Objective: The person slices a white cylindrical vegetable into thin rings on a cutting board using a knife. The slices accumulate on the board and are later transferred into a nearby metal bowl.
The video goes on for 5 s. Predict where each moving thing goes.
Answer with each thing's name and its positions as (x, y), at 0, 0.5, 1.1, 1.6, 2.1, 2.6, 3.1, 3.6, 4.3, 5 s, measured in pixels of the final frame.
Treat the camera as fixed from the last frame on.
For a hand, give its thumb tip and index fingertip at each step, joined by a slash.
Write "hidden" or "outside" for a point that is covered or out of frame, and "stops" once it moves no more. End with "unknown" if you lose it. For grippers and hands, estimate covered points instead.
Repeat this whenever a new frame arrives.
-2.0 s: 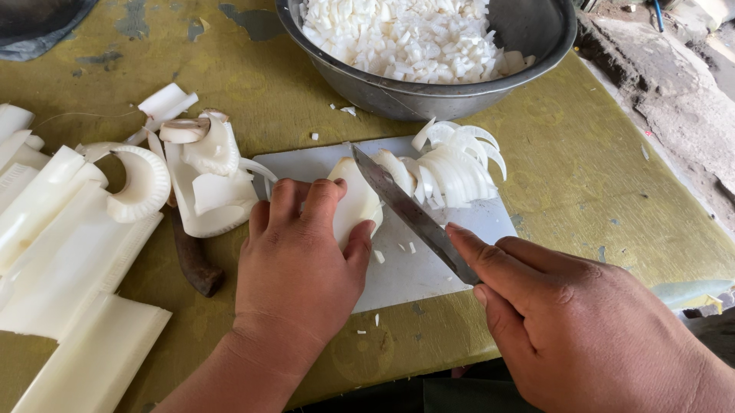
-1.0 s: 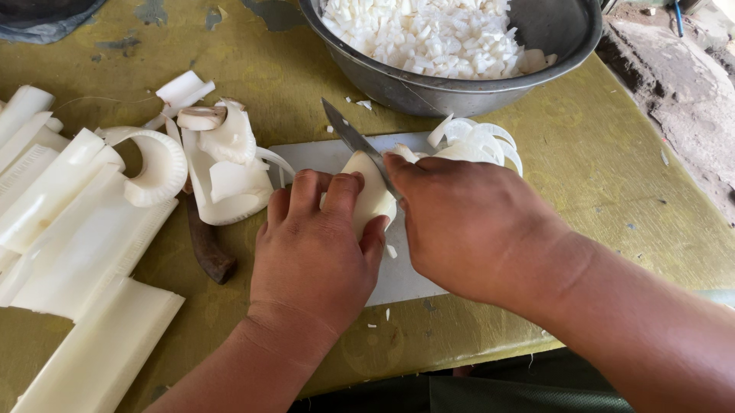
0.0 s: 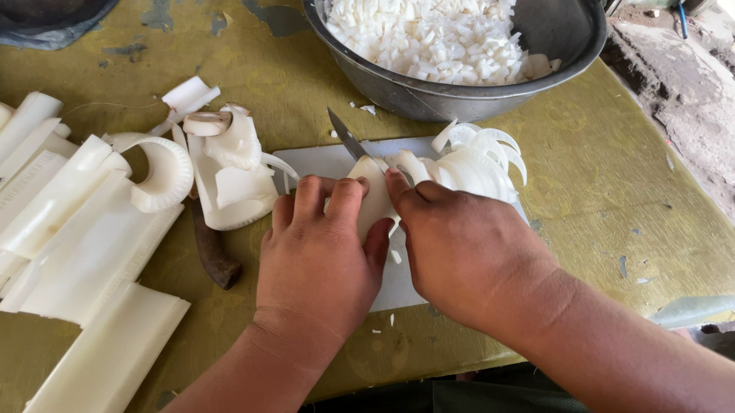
kitchen knife with black handle: (363, 156) (408, 227) (456, 222) (447, 239) (441, 241) (411, 206) (357, 151) (386, 188) (431, 236) (441, 228)
left hand: (384, 230)/(361, 190) (384, 229)/(358, 185) (374, 237)/(358, 185) (375, 236)/(359, 185) (376, 239)/(357, 186) (376, 238)/(360, 187) (375, 241)/(361, 187) (374, 236)/(361, 186) (370, 247)/(359, 183) (370, 250)/(359, 188)
right hand: (420, 237)/(396, 168) (449, 288)/(423, 219) (496, 276)/(480, 221) (503, 316)/(473, 252) (501, 323)/(473, 256) (448, 269)/(433, 205) (413, 221)/(389, 166) (422, 239)/(402, 185) (469, 280)/(450, 230) (491, 300)/(470, 238)

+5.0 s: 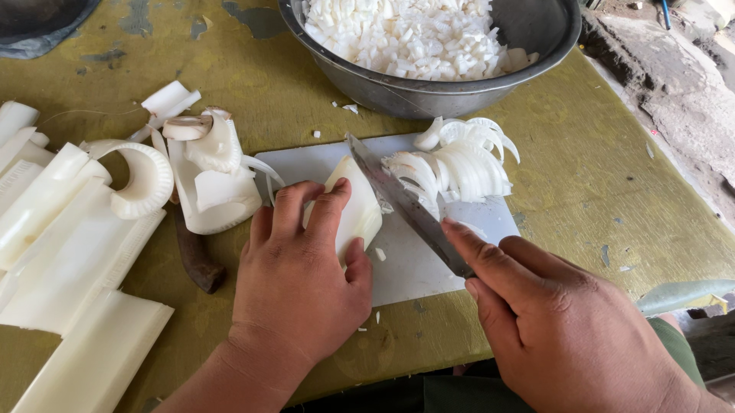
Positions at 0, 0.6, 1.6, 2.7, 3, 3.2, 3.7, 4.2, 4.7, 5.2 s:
kitchen knife with black handle: (425, 226) (425, 236) (361, 176) (387, 230) (411, 237) (429, 222) (415, 222) (406, 217) (380, 198) (359, 176)
right hand: (476, 296)/(454, 235) (477, 311)/(453, 246) (393, 219)/(375, 176) (414, 282)/(395, 224) (432, 267)/(430, 234) (452, 258)/(468, 245) (447, 274)/(430, 221) (442, 281)/(424, 225) (409, 253)/(396, 202) (395, 224)/(373, 178)

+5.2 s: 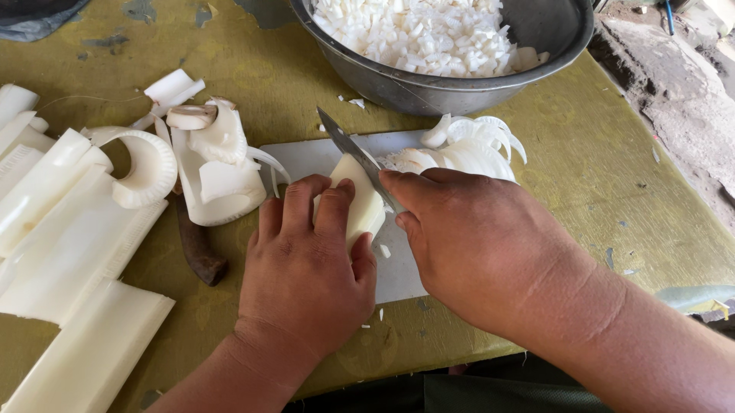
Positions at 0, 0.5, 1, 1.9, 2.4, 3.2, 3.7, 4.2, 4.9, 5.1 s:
kitchen knife with black handle: (372, 172) (345, 152) (364, 168) (423, 211) (432, 212) (428, 213) (408, 190) (378, 164) (349, 145) (345, 145)
left hand: (362, 244)/(343, 186) (365, 246)/(347, 184) (363, 243)/(346, 185) (361, 248)/(343, 184) (368, 246)/(349, 176) (374, 238)/(356, 170) stops
right hand: (407, 222)/(385, 174) (383, 204)/(373, 173) (395, 214)/(386, 181) (452, 263)/(443, 221) (472, 276)/(461, 224) (480, 282)/(463, 232) (449, 246)/(429, 189) (414, 199)/(393, 164) (406, 201)/(383, 170) (399, 203)/(371, 165)

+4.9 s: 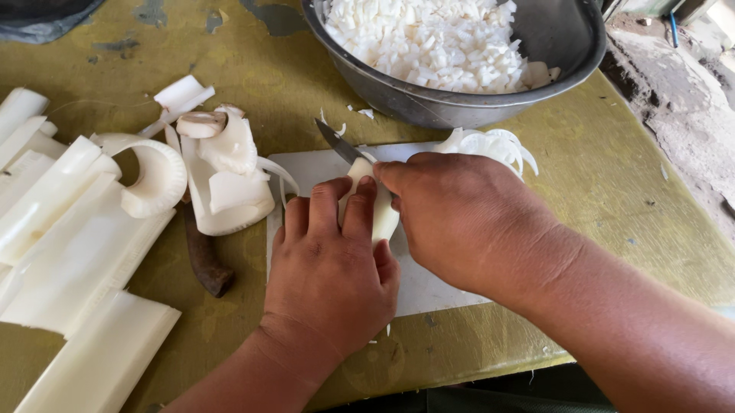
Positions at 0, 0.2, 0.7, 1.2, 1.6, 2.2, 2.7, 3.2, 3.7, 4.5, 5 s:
kitchen knife with black handle: (357, 155) (355, 155) (350, 157) (418, 222) (437, 211) (399, 200) (380, 178) (361, 165) (356, 161) (403, 225) (439, 213)
left hand: (379, 252)/(363, 178) (377, 255)/(363, 181) (379, 249)/(364, 181) (378, 252)/(362, 181) (376, 254)/(360, 186) (377, 254)/(362, 195) stops
right hand: (414, 212)/(391, 180) (408, 215)/(380, 176) (416, 246)/(399, 207) (444, 253)/(427, 212) (473, 268)/(460, 219) (444, 276)/(425, 224) (422, 227)/(406, 194) (413, 207)/(400, 198) (400, 211)/(382, 182) (435, 269)/(412, 228) (471, 260)/(461, 220)

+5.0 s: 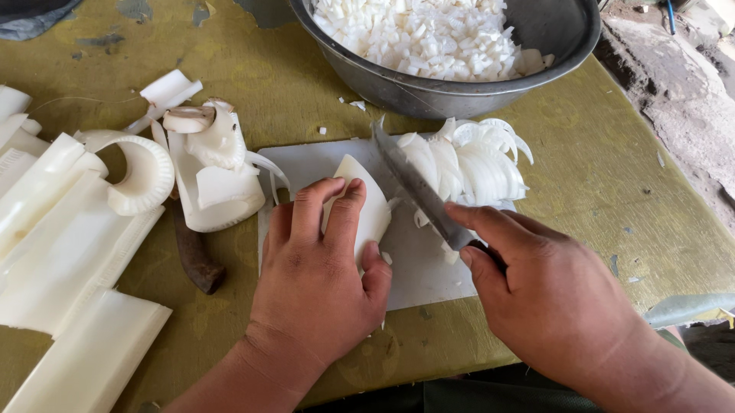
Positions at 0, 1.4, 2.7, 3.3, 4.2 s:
kitchen knife with black handle: (433, 208) (392, 200) (346, 165) (382, 198) (433, 215)
left hand: (367, 255)/(356, 186) (368, 255)/(358, 191) (369, 257)/(358, 190) (371, 255)/(359, 192) (362, 263)/(343, 194)
right hand: (467, 254)/(455, 214) (438, 266)/(418, 219) (394, 221)/(374, 187) (412, 253)/(390, 214) (475, 271)/(460, 229)

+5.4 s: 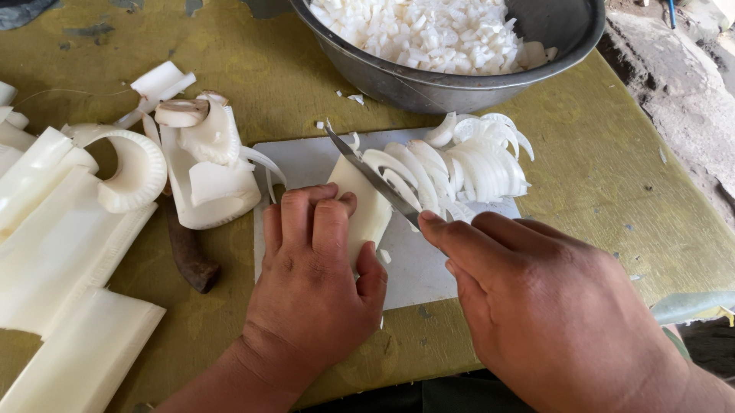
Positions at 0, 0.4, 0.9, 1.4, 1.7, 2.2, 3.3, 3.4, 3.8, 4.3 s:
kitchen knife with black handle: (396, 201) (378, 182) (351, 159) (354, 158) (364, 172) (408, 217) (431, 216) (428, 214) (426, 214) (453, 202)
left hand: (365, 253)/(346, 199) (364, 254)/(344, 197) (367, 254)/(345, 194) (369, 255)/(346, 202) (369, 253)/(348, 200) (370, 257)/(346, 201) (365, 260)/(347, 198) (365, 262)/(345, 198) (366, 260)/(347, 199) (362, 261)/(347, 181)
right hand: (454, 270)/(431, 226) (425, 229)/(406, 196) (400, 202)/(377, 176) (392, 201)/(377, 177) (410, 229)/(385, 189) (428, 239)/(406, 203) (479, 273)/(456, 221) (480, 277)/(455, 224) (483, 276)/(458, 227) (500, 263)/(482, 212)

